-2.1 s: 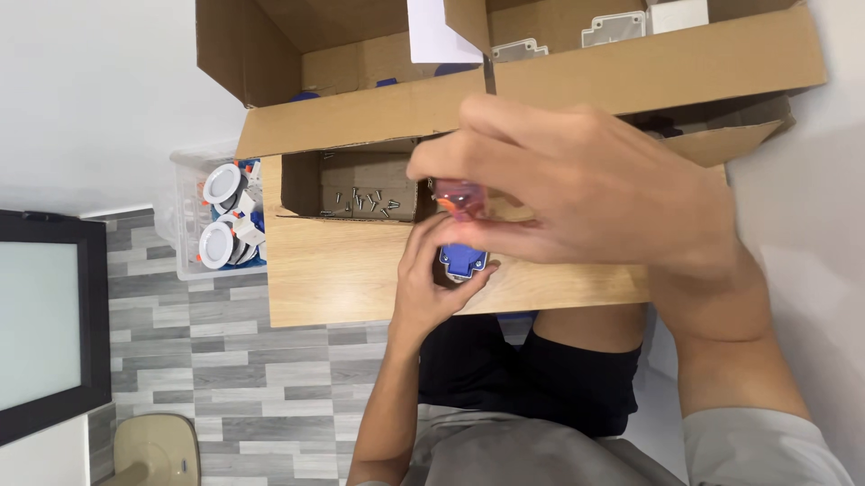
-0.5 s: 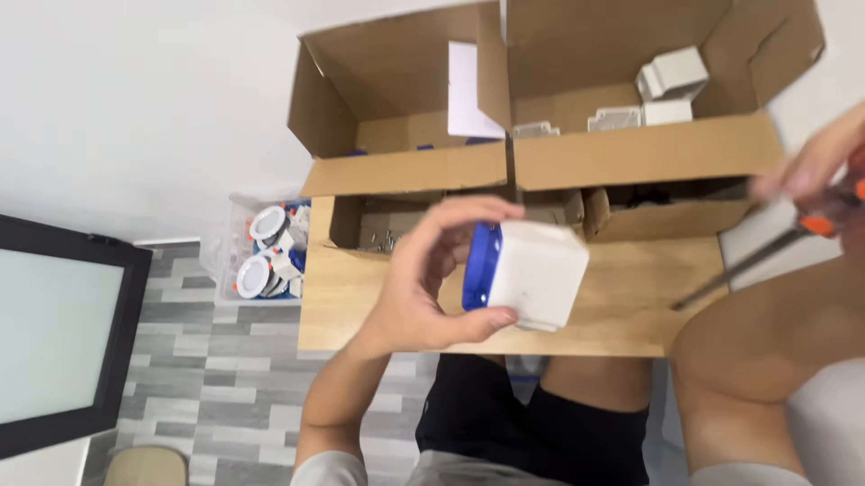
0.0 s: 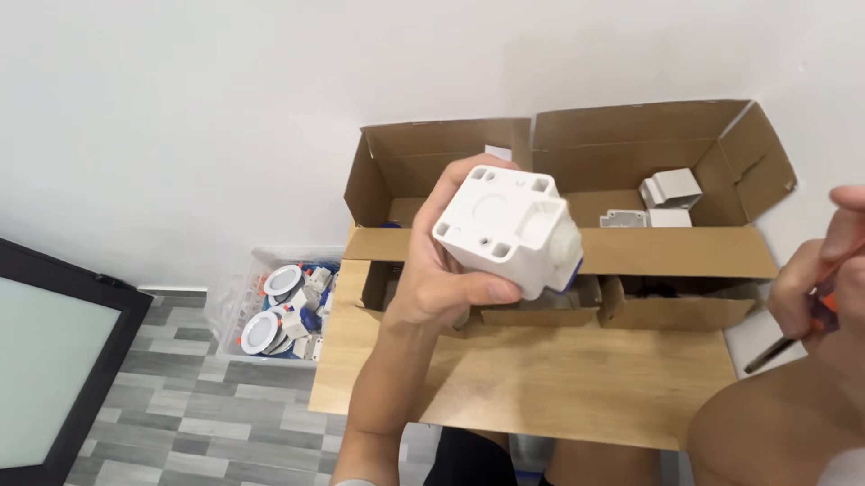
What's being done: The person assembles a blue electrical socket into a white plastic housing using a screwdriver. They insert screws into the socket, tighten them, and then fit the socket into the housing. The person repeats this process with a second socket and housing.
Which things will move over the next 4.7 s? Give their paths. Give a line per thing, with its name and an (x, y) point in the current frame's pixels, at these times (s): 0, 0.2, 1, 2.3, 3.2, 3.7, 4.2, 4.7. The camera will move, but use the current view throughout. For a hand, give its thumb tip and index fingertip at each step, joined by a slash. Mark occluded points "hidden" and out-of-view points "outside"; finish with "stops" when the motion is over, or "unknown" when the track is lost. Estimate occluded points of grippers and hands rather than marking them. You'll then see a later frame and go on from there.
assembled white housing with blue socket: (511, 229) (506, 220) (565, 274) (596, 272) (638, 288) (621, 264) (591, 270) (564, 264)
orange-handled screwdriver: (811, 324) (804, 283) (694, 335) (698, 309) (781, 329) (728, 304) (687, 343) (680, 322)
left hand: (514, 293)/(505, 171) (516, 289)/(481, 167) (567, 325)/(547, 226) (532, 302)/(556, 271) (537, 334)/(529, 248) (565, 311)/(547, 208) (567, 341)/(555, 197) (522, 312)/(534, 246)
right hand: (862, 256)/(830, 203) (749, 254)/(782, 222) (595, 296)/(624, 256) (596, 331)/(659, 230) (705, 325)/(749, 299) (639, 329)/(669, 221) (638, 273)/(629, 278) (610, 288)/(646, 235)

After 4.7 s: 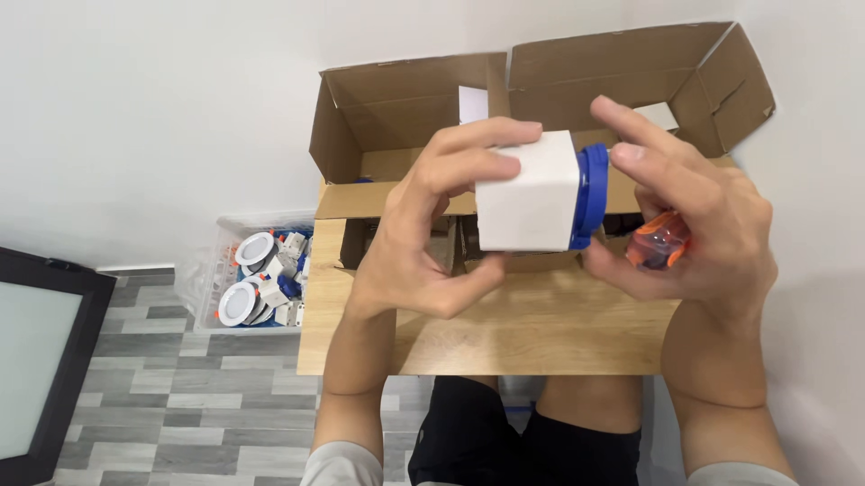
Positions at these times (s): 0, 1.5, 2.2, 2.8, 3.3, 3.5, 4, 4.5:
assembled white housing with blue socket: (541, 193) (516, 204) (490, 222) (253, 217) (197, 211) (249, 254) (280, 275) (300, 231)
orange-handled screwdriver: (655, 243) (617, 283) (635, 284) (653, 288) (570, 296) (550, 298) (499, 331) (564, 313)
left hand: (501, 247)/(510, 170) (544, 208)/(525, 166) (526, 236)/(479, 187) (249, 278)/(211, 175) (150, 209)/(192, 191) (217, 254)/(236, 242) (249, 274)/(267, 266) (244, 250)/(261, 246)
right hand: (587, 218)/(623, 156) (565, 205)/(566, 215) (569, 210)/(585, 206) (581, 242)/(601, 199) unknown

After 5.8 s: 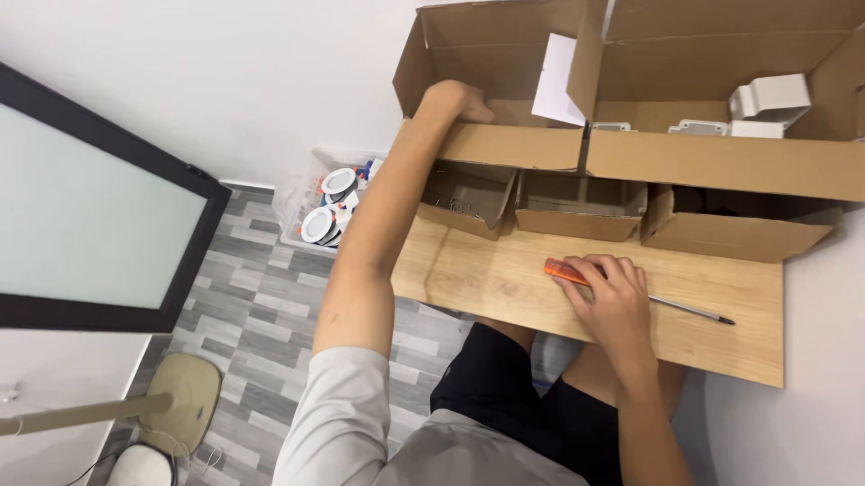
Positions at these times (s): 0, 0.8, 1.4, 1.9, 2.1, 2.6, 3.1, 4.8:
blue socket with black terminal: hidden hidden (482, 100) (547, 275) (538, 297) (547, 310) (555, 314) (554, 316)
left hand: (490, 120)/(477, 116) (464, 127)/(461, 129) (457, 105)/(481, 110) (537, 291)/(546, 295) (533, 322)/(537, 328) (545, 339)/(549, 335) (549, 345)/(550, 349) (567, 336)/(545, 298)
right hand: (560, 275)/(569, 264) (562, 276)/(571, 264) (565, 277)/(574, 265) (657, 261)/(671, 252) (709, 239)/(725, 231) (718, 204)/(724, 212) (708, 207)/(700, 205) (780, 208)/(760, 196)

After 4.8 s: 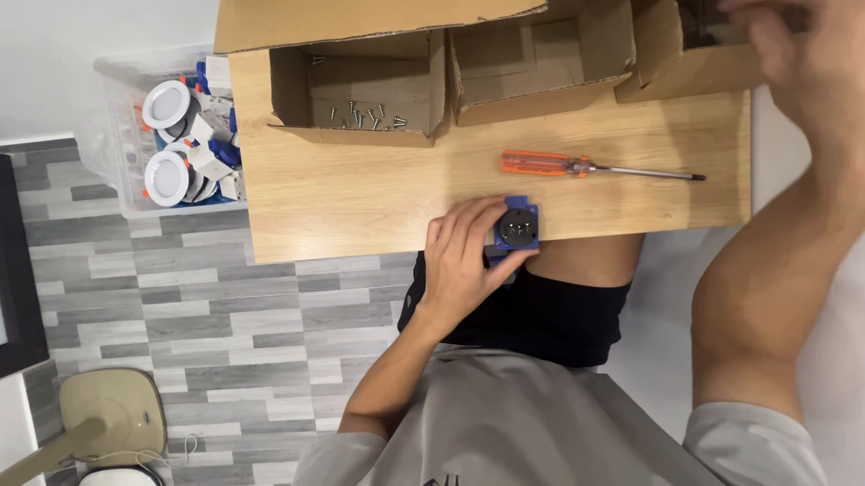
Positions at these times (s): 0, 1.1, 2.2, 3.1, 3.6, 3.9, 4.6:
black rubber gasket: hidden (536, 266) (519, 215) (517, 216) (517, 218) stops
left hand: (536, 244)/(501, 208) (512, 266)/(518, 279) (506, 223)/(515, 237) (509, 224)/(516, 236) (511, 231)/(514, 233) (507, 233)/(510, 235) (503, 242)/(508, 243)
right hand: (758, 14)/(733, 1) (527, 246)/(514, 230) (542, 222)/(534, 229) (536, 221)/(532, 225) (532, 227)/(532, 222) (537, 228)/(532, 230) (540, 235)/(532, 240)

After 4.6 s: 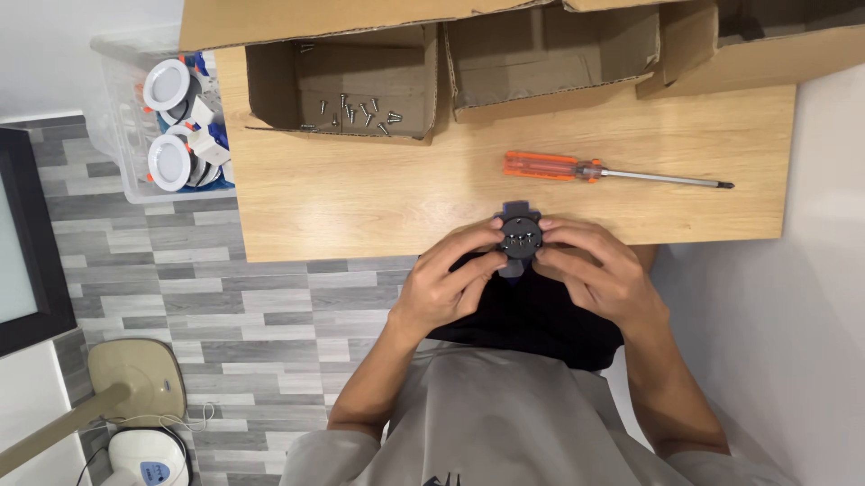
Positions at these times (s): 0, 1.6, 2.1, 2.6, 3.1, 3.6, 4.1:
blue socket with black terminal: (520, 235) (528, 230) (528, 231) (518, 239) (508, 243) (446, 264) (402, 281)
black rubber gasket: (520, 236) (532, 233) (533, 234) (523, 242) (511, 246) (449, 266) (402, 283)
white plastic housing: hidden hidden hidden (790, 44) (610, 247) (529, 257) (513, 250)
left hand: (503, 257)/(508, 258) (545, 269)/(529, 191) (545, 267)/(529, 193) (533, 264)/(515, 203) (521, 266)/(506, 210) (466, 271)/(448, 225) (424, 314)/(392, 227)

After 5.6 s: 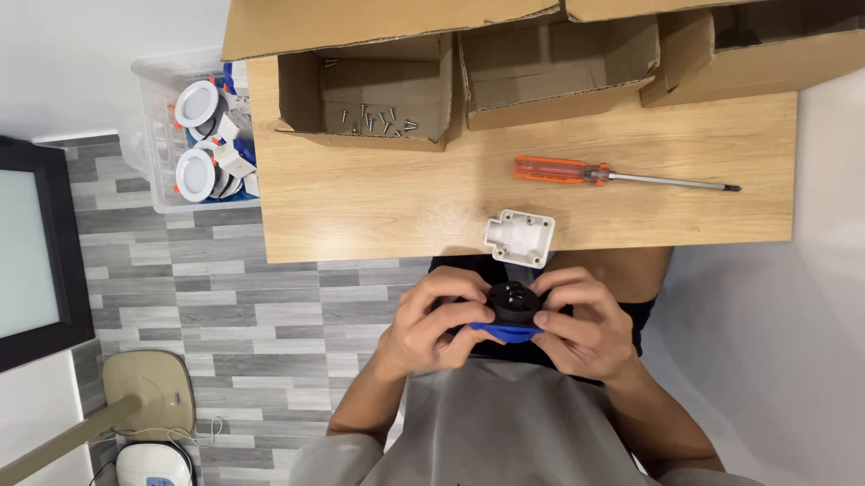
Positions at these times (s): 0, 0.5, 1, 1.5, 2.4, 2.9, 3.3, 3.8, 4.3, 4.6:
blue socket with black terminal: (511, 313) (533, 287) (529, 243) (527, 242) (523, 241) (523, 243) (524, 241) (526, 237) (513, 227) (513, 230)
black rubber gasket: (511, 316) (546, 265) hidden hidden hidden hidden hidden hidden hidden hidden
left hand: (496, 326)/(493, 315) (522, 305)/(544, 294) (524, 271)/(531, 230) (523, 265)/(530, 232) (529, 270)/(534, 235) (528, 270)/(529, 224) (523, 266)/(525, 229) (528, 270)/(521, 230) (532, 276)/(500, 215) (520, 264)/(507, 212)
right hand: (526, 321)/(533, 320) (550, 309)/(577, 262) (584, 242)/(600, 217) (591, 221)/(603, 210) (576, 221)/(588, 211) (529, 278)/(546, 230) (516, 260)/(517, 240) (531, 175)/(523, 151) (475, 66)/(503, 75) (480, 77)/(498, 91)

